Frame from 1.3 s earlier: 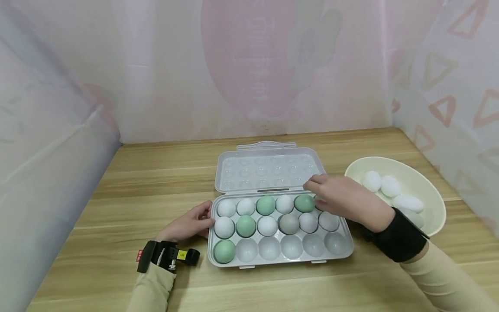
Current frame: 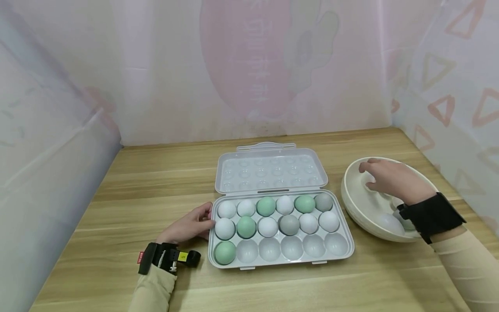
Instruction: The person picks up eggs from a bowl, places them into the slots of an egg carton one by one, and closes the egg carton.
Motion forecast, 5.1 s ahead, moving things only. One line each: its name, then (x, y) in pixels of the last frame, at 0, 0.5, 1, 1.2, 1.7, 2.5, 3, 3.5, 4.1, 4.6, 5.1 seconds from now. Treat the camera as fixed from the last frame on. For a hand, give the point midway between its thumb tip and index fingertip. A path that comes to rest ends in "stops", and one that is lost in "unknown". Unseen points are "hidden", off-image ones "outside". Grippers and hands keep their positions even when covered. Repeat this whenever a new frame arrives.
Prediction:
white egg: (370, 182) (369, 182) (367, 184) (366, 184) (365, 184) (355, 181) (332, 188) (299, 206) (266, 229) (247, 249) (246, 253)
right hand: (357, 180) (360, 182) (361, 187) (361, 186) (357, 185) (345, 183) (323, 190) (292, 204) (261, 227) (243, 244) (239, 250)

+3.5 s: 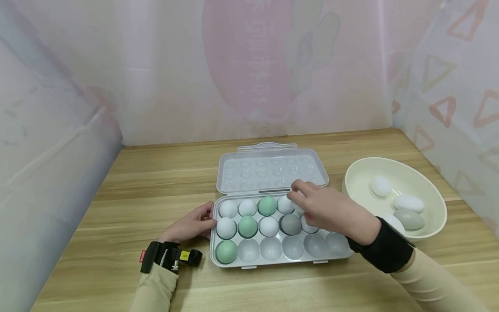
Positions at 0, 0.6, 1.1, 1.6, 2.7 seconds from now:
white egg: (300, 206) (267, 229) (249, 249) stops
right hand: (294, 204) (262, 227) (244, 243) (241, 250) unknown

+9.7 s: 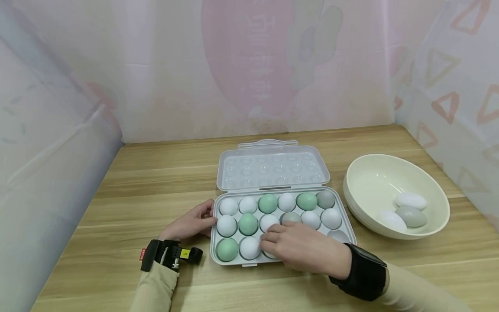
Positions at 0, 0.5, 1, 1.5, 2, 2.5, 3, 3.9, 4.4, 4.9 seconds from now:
white egg: (393, 221) (393, 221) (393, 221) (393, 221) (393, 221) (393, 221) (395, 220) (385, 212) (380, 207) (365, 216)
right hand: (264, 246) (278, 234) (308, 216) (335, 205) (355, 202) (369, 204) (377, 214) (378, 212) (376, 211) (357, 216)

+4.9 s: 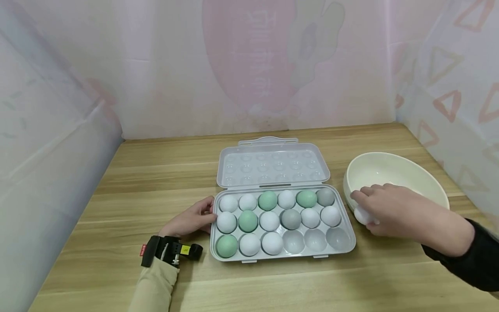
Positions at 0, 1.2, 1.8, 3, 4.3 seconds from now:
white egg: (364, 214) (300, 237) (293, 243) stops
right hand: (356, 214) (296, 234) (287, 241) (294, 231) (368, 203)

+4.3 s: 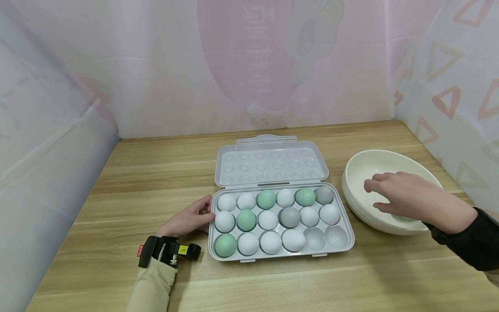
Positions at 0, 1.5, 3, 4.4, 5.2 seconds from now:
gray egg: hidden (407, 210) (372, 201) (314, 240) (315, 237)
right hand: (367, 202) (398, 203) (364, 205) (310, 233) (318, 222)

